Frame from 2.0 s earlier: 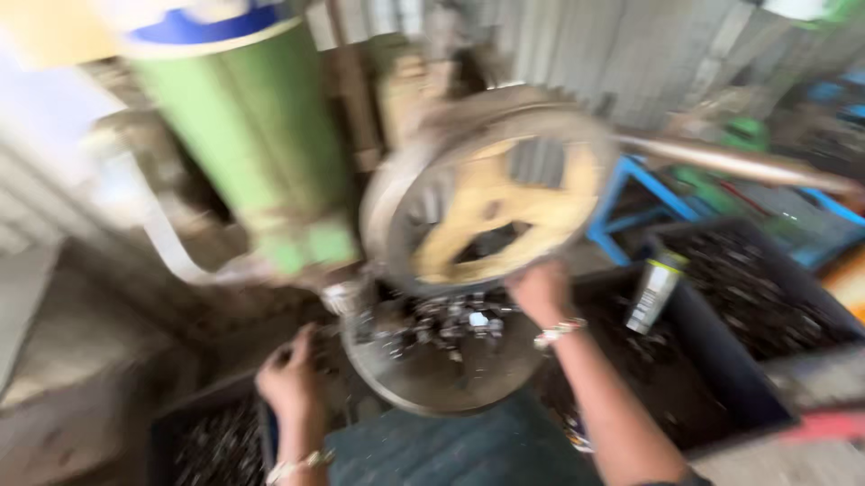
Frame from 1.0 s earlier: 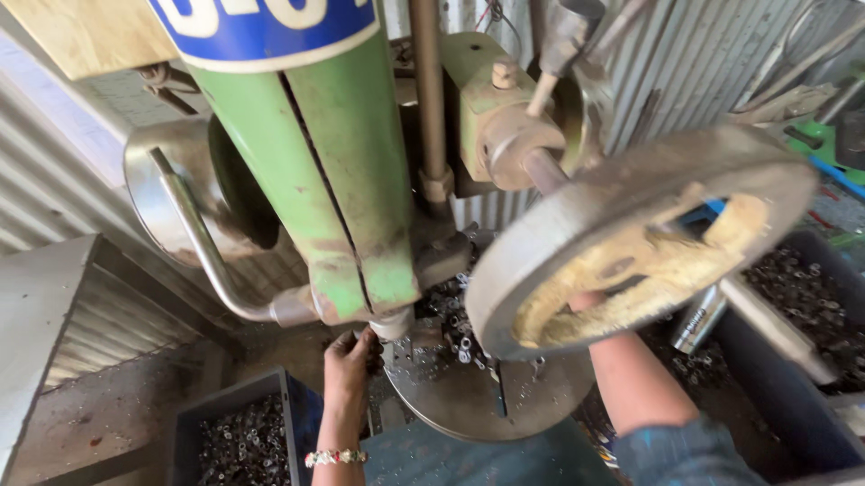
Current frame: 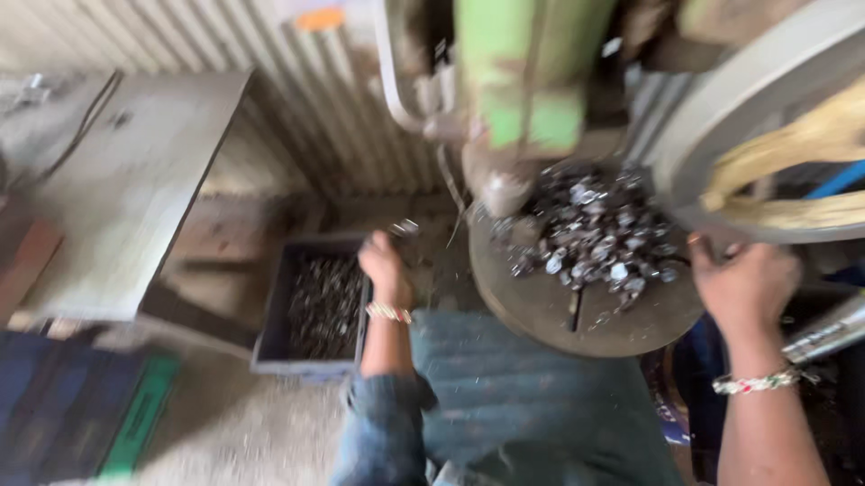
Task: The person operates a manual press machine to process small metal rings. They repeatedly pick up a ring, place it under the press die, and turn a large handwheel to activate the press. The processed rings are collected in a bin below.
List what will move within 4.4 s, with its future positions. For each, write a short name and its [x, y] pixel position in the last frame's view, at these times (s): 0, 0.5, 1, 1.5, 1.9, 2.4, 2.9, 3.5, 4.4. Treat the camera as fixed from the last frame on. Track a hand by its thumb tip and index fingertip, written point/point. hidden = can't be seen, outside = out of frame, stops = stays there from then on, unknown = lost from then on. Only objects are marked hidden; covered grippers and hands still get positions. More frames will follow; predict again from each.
spoked steel feed lever: [760, 189] [740, 184] [703, 107] [720, 186] [727, 199] [713, 59] [739, 152] [724, 193] [730, 206]
small metal ring part: hidden hidden [481, 256] [451, 220] [462, 218] [459, 217] [456, 215] [432, 201] [468, 218]
left hand: [373, 217]/[389, 229] [461, 255]/[459, 252] [495, 272]/[486, 259] [445, 228]/[445, 213] [456, 214]/[463, 206] [477, 174]/[480, 168] [455, 215]/[452, 205] [420, 203]/[424, 207] [463, 208]/[465, 218]
right hand: [698, 239]/[727, 256] [679, 227]/[712, 198] [659, 232]/[700, 225] [665, 235]/[682, 230] [670, 224]/[735, 205] [642, 121]/[684, 91] [669, 248]/[716, 245] [666, 247]/[685, 233] [674, 238]/[728, 214]

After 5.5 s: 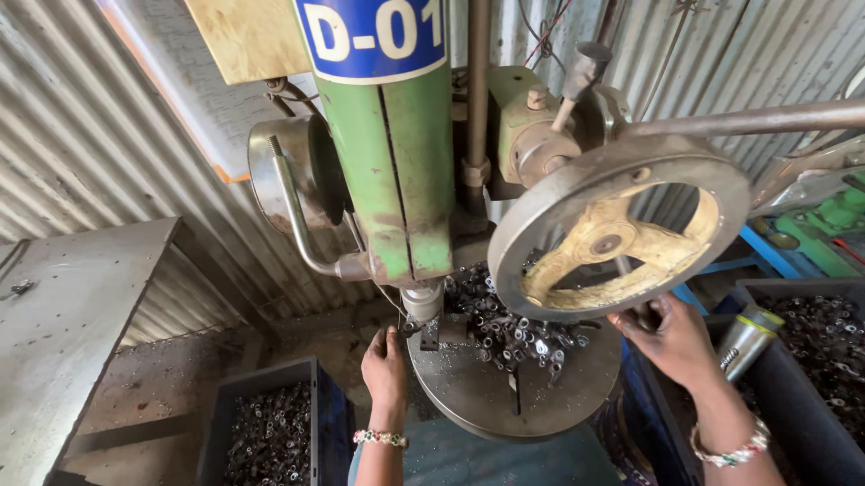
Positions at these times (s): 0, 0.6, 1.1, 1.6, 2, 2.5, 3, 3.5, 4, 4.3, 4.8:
spoked steel feed lever: [624, 267] [607, 255] [602, 244] [605, 232] [619, 258] [612, 235] [616, 222] [616, 210] [568, 218] [605, 257] [614, 271]
small metal ring part: [404, 328] [404, 317] [232, 424] hidden hidden hidden hidden hidden hidden hidden hidden
small metal ring part: hidden hidden hidden [477, 349] [487, 339] [397, 344] [419, 318] [400, 333] [399, 331] stops
left hand: [391, 325]/[385, 327] [390, 296]/[386, 300] [241, 399]/[266, 402] [497, 358]/[460, 347] [501, 341]/[487, 341] [401, 352]/[396, 340] [414, 319]/[420, 313] [402, 319]/[402, 320] [422, 289]/[424, 296] [380, 324]/[382, 339] [392, 319]/[392, 337]
right hand: [609, 321]/[620, 304] [587, 278]/[597, 253] [583, 288]/[596, 261] [579, 283]/[589, 276] [582, 276]/[602, 260] [586, 279]/[605, 281] [585, 279]/[600, 269] [530, 227]/[563, 196] [572, 312]/[614, 281] [579, 310]/[605, 308] [585, 308]/[608, 284]

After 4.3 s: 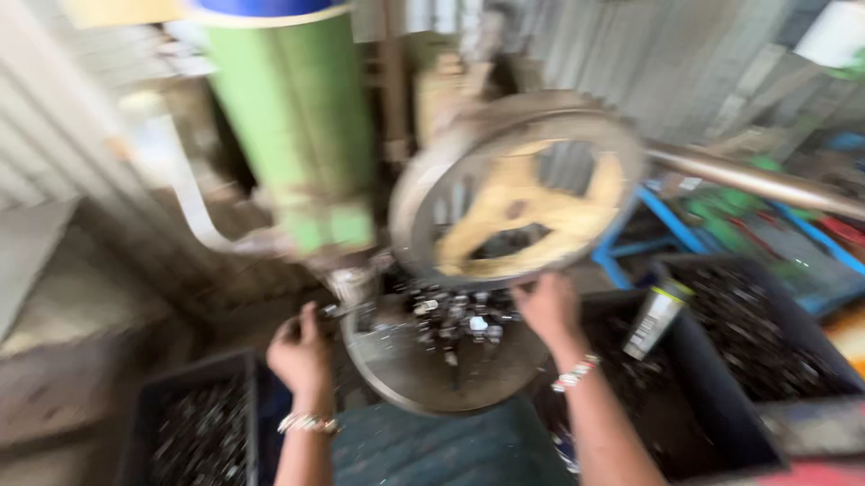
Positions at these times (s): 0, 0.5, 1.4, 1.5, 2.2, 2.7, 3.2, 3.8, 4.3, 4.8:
spoked steel feed lever: [534, 232] [541, 245] [555, 240] [535, 193] [560, 240] [547, 231] [553, 261] [548, 230] [542, 225] [565, 207]
small metal ring part: [328, 311] [334, 307] [345, 307] [349, 306] [344, 305] [343, 297] [350, 303] [192, 342] hidden hidden
left hand: [309, 306]/[312, 322] [322, 301]/[324, 320] [340, 297]/[348, 314] [342, 299]/[348, 315] [329, 289]/[340, 304] [331, 287]/[336, 293] [327, 289]/[328, 294] [146, 347]/[178, 356] [325, 346]/[300, 338] [389, 325]/[356, 300]
right hand: [510, 285]/[533, 282] [515, 281]/[536, 257] [510, 282]/[524, 251] [493, 258]/[526, 223] [529, 283]/[559, 285] [518, 268]/[527, 256] [525, 260]/[541, 260] [518, 265]/[542, 261] [517, 274]/[544, 253] [548, 289]/[583, 272]

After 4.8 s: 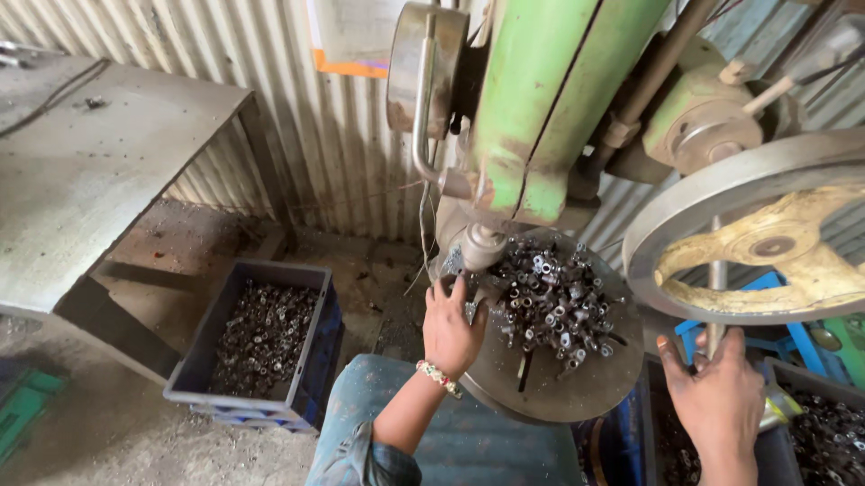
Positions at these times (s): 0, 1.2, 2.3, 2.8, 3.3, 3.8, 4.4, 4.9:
spoked steel feed lever: [718, 270] [715, 281] [719, 278] [722, 294] [720, 301] [681, 213] [691, 269] [687, 272]
small metal ring part: hidden [498, 341] [441, 279] [452, 267] [455, 269] [450, 267] [449, 268] [445, 272]
left hand: [484, 308]/[464, 272] [510, 360]/[499, 349] [434, 280]/[440, 263] [452, 272]/[450, 264] [453, 257]/[458, 254] [455, 255]/[454, 258] [447, 257]/[448, 255] [437, 251]/[427, 272]
right hand: [659, 343]/[707, 344] [656, 345]/[709, 342] [661, 345]/[716, 337] [664, 347]/[714, 342] [662, 342]/[710, 343] [646, 206]/[644, 195] [658, 299]/[663, 294] [646, 296]/[670, 272]

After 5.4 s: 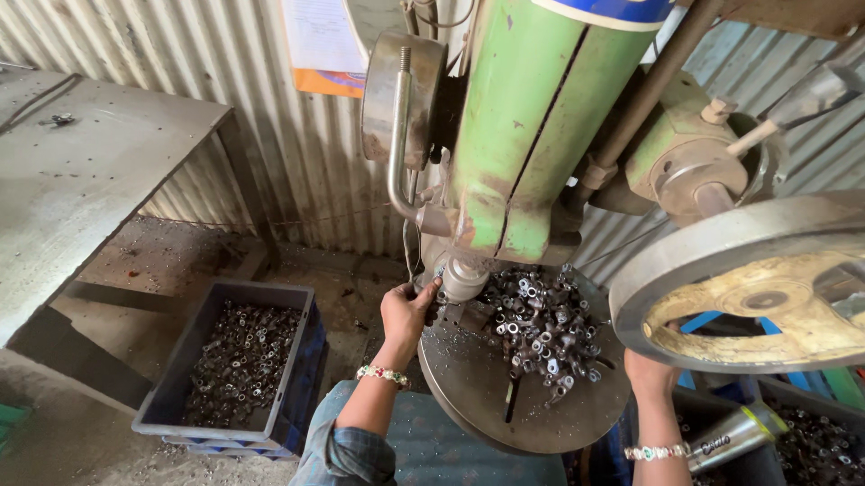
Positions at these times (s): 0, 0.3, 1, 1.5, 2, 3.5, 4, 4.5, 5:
spoked steel feed lever: [669, 311] [659, 240] [687, 310] [677, 318] [674, 340] [696, 322] [673, 262] [665, 245] [670, 300]
small metal ring part: [438, 294] [437, 292] [430, 295] [427, 298] [286, 318] hidden hidden hidden hidden
left hand: [441, 276]/[435, 295] [445, 269]/[447, 286] [419, 278]/[420, 289] [415, 271]/[413, 278] [302, 307]/[303, 309] [429, 293]/[434, 287] [440, 293]/[444, 287] [420, 279]/[423, 276] [422, 278]/[421, 294]
right hand: [631, 315]/[646, 300] [626, 237]/[619, 227] [657, 361]/[659, 351] [646, 353]/[652, 349] [645, 354]/[652, 341] [637, 345]/[659, 337] [604, 289]/[645, 275] [591, 278]/[647, 248] [614, 343]/[647, 339]

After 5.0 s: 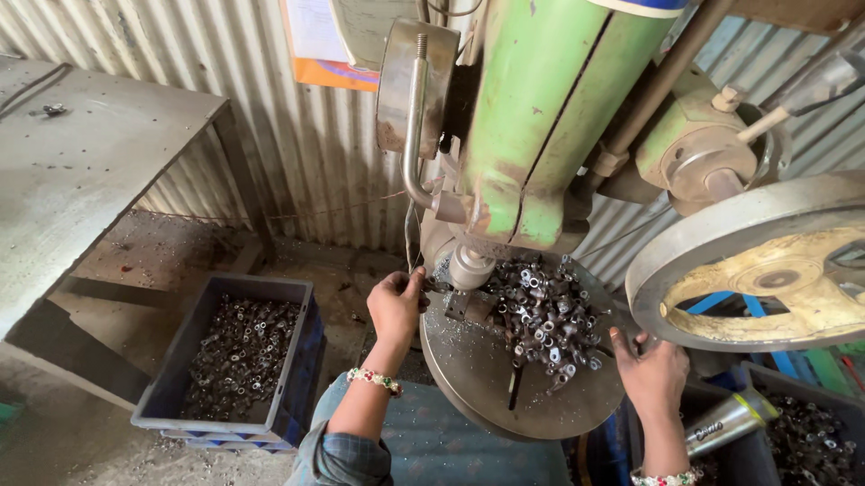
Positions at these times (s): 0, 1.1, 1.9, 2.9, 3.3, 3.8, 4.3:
spoked steel feed lever: [669, 290] [651, 223] [677, 279] [675, 294] [673, 290] [670, 249] [673, 232]
small metal ring part: hidden hidden [479, 328] [435, 284] [432, 282] [443, 287] [434, 278]
left hand: [425, 270]/[424, 286] [451, 265]/[450, 280] [489, 338]/[483, 326] [430, 284]/[427, 280] [429, 283]/[430, 278] [440, 281]/[446, 277] [418, 266]/[422, 265]
right hand: [614, 332]/[646, 329] [581, 236]/[637, 213] [621, 332]/[656, 325] [620, 326]/[649, 323] [620, 327]/[648, 335] [592, 284]/[652, 261] [590, 276]/[641, 249]

